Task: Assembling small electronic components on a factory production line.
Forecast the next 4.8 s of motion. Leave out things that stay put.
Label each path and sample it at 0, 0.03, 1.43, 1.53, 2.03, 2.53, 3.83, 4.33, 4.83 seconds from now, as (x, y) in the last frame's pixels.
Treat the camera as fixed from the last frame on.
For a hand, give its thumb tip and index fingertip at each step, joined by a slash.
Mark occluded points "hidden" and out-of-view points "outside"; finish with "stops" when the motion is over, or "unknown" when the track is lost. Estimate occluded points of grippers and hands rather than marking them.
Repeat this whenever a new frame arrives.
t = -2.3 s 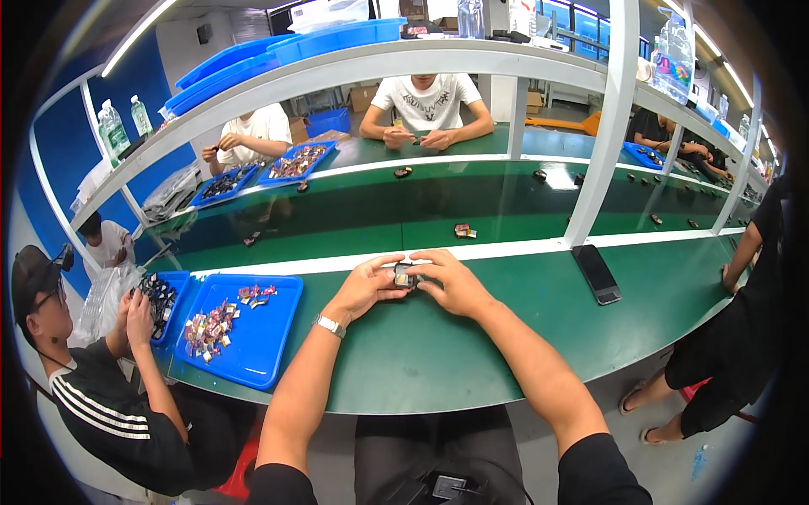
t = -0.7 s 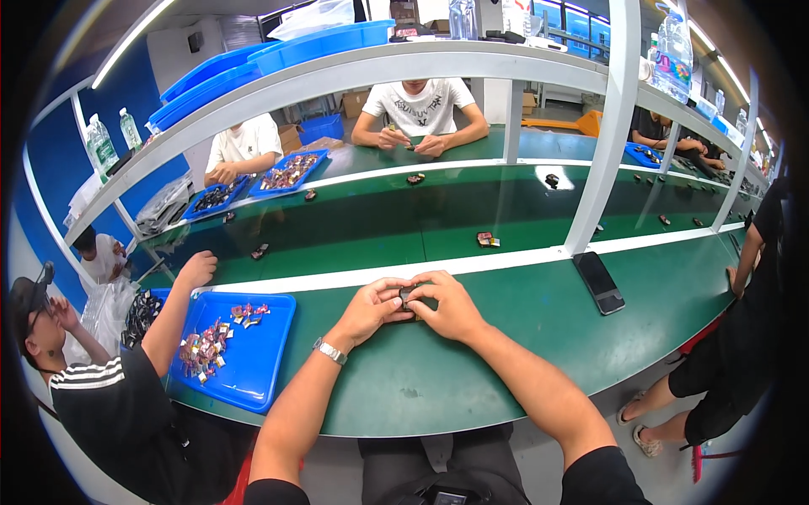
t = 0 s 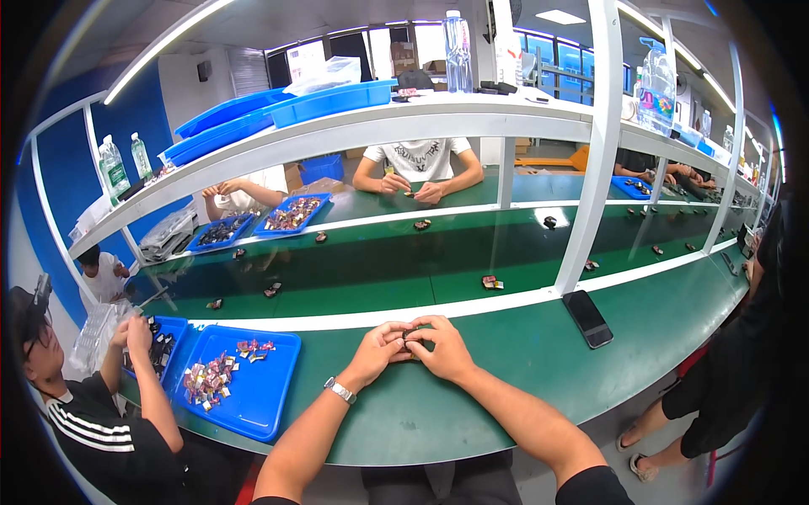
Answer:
right hand: (413, 344)/(411, 338) (412, 344)/(411, 339) (417, 342)/(411, 333) (417, 342)/(413, 333) (417, 342)/(411, 335) (413, 342)/(407, 334) (417, 338)/(414, 331) (415, 337)/(416, 331) (418, 333)/(419, 323)

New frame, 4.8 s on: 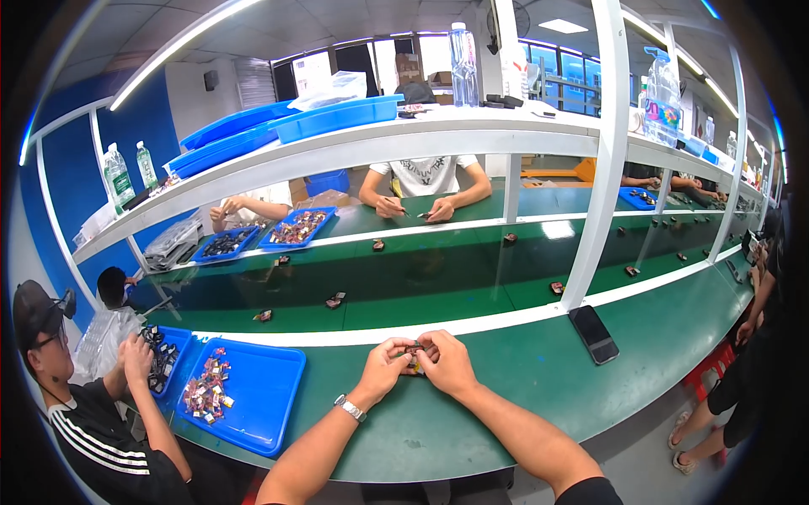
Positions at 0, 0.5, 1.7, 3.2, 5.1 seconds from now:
small black electronic module with red board and battery: (416, 357) (424, 339) (513, 304) stops
small black electronic module with red board and battery: (335, 300) (335, 300) (384, 323) (401, 367) (403, 373)
left hand: (409, 355)/(414, 345) (393, 346)/(395, 335) (388, 328)/(380, 312) (404, 353)/(416, 345) (405, 354)/(406, 357)
right hand: (421, 352)/(422, 341) (430, 329)/(434, 321) (427, 328)/(424, 317) (421, 370)/(419, 361) (417, 362)/(412, 358)

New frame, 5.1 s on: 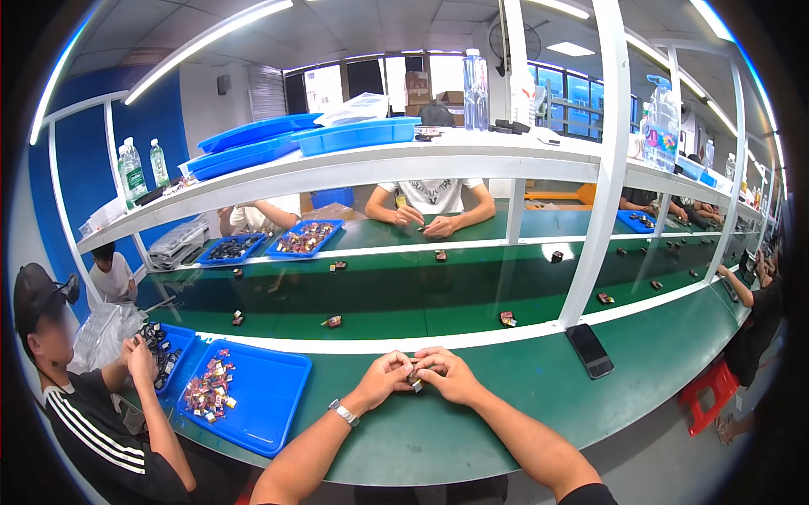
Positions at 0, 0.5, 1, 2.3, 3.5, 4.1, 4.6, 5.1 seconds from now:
small black electronic module with red board and battery: (415, 375) (421, 373) (424, 366) (426, 361) (420, 365) (443, 362) (468, 339) (497, 318)
small black electronic module with red board and battery: (332, 321) (332, 321) (332, 321) (332, 321) (332, 321) (332, 321) (332, 321) (411, 316)
left hand: (409, 364)/(410, 367) (410, 368)/(416, 363) (407, 367)/(414, 358) (406, 363)/(411, 354) (407, 364)/(414, 355) (404, 363)/(409, 354) (389, 348)/(382, 336) (411, 326)/(399, 313)
right hand: (420, 372)/(415, 368) (420, 375)/(418, 369) (417, 376)/(414, 369) (417, 371)/(415, 363) (418, 368)/(418, 363) (415, 371)/(415, 362) (445, 343)/(450, 329) (463, 326)/(476, 311)

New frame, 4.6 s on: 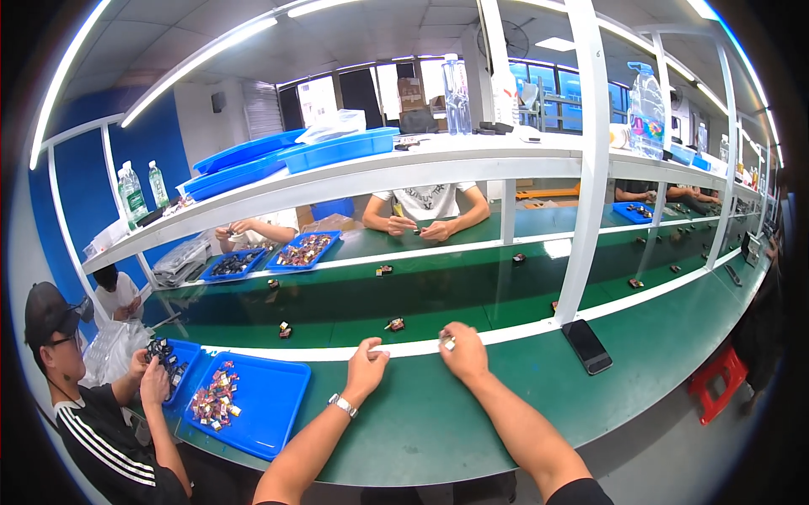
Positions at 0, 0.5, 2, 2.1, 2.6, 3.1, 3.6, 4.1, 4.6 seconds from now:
small black electronic module with red board and battery: (447, 340) (481, 318) (473, 320) stops
small black electronic module with red board and battery: (394, 324) (403, 320) (403, 365) stops
left hand: (387, 353)/(379, 341) (408, 330)/(396, 318) (407, 365)/(412, 355) stops
right hand: (442, 345)/(446, 332) (459, 327)/(472, 312) (411, 367)/(410, 359) (412, 368)/(410, 360) (420, 375)/(417, 369) stops

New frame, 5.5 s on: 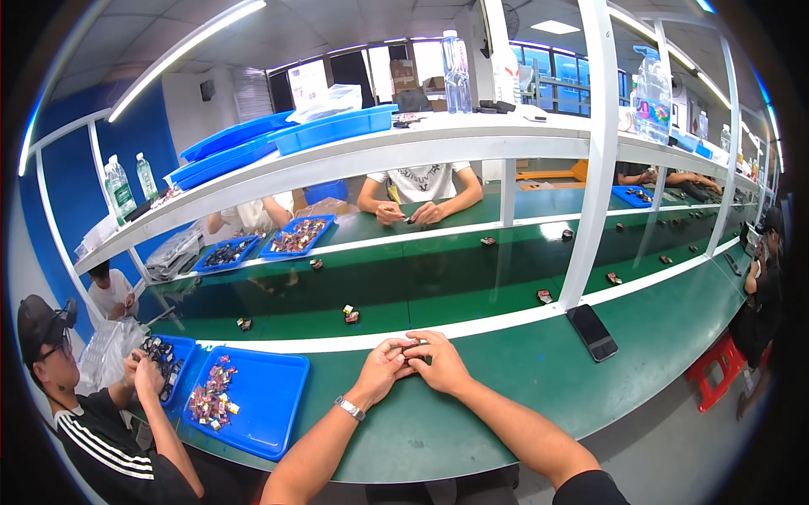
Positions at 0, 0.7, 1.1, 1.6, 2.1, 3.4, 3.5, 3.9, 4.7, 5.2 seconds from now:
small black electronic module with red board and battery: (407, 353) (412, 347) (404, 353) (405, 353) (403, 354) (469, 305) stops
small black electronic module with red board and battery: (350, 314) (350, 314) (350, 314) (350, 314) (350, 314) (400, 307) (391, 317) (410, 368) (413, 354) (415, 356)
left hand: (405, 353)/(408, 343) (401, 352)/(406, 341) (404, 354)/(406, 342) (406, 354)/(407, 343) (400, 353)/(402, 341) (387, 341)/(388, 339) (381, 344)/(381, 341) (407, 352)/(421, 356) (409, 358)/(415, 343) (413, 362)/(421, 348)
right hand: (411, 361)/(406, 355) (413, 357)/(409, 350) (412, 357)/(411, 352) (414, 358)/(412, 353) (410, 359)/(408, 349) (404, 313)/(422, 296) (400, 321)/(412, 302) (425, 378)/(415, 334) (425, 361)/(422, 353) (426, 366)/(423, 362)

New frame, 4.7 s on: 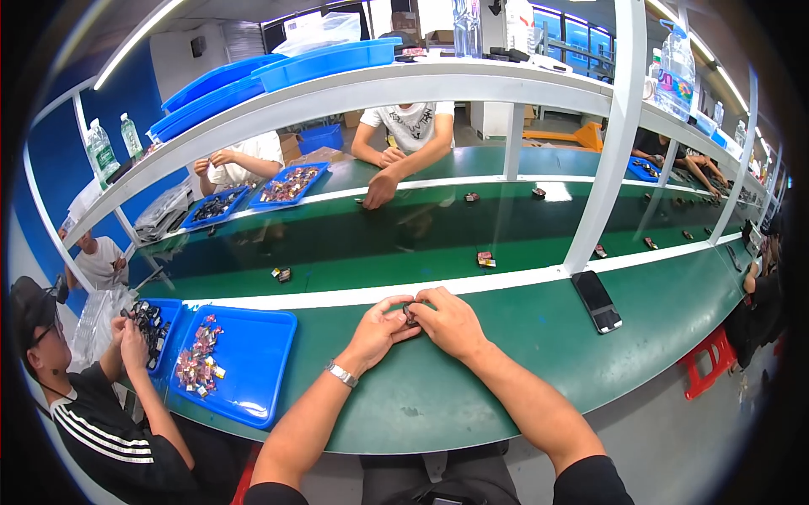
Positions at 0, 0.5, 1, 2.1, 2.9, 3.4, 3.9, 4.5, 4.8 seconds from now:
small black electronic module with red board and battery: (411, 316) (414, 318) (414, 319) (413, 320) (414, 317) (411, 315) (411, 309) (412, 309) (406, 296)
left hand: (403, 315)/(411, 299) (408, 320)/(416, 305) (412, 322)/(417, 307) (405, 318)/(412, 306) (403, 316)/(409, 304) (402, 317)/(407, 302) (390, 311)/(392, 298) (390, 313)/(393, 298) (397, 308)/(399, 294)
right hand: (421, 319)/(418, 311) (422, 325)/(419, 320) (421, 325)/(419, 322) (415, 325)/(412, 318) (415, 324)/(408, 315) (413, 321)/(411, 313) (402, 321)/(403, 311) (396, 324)/(400, 306) (409, 305)/(410, 291)

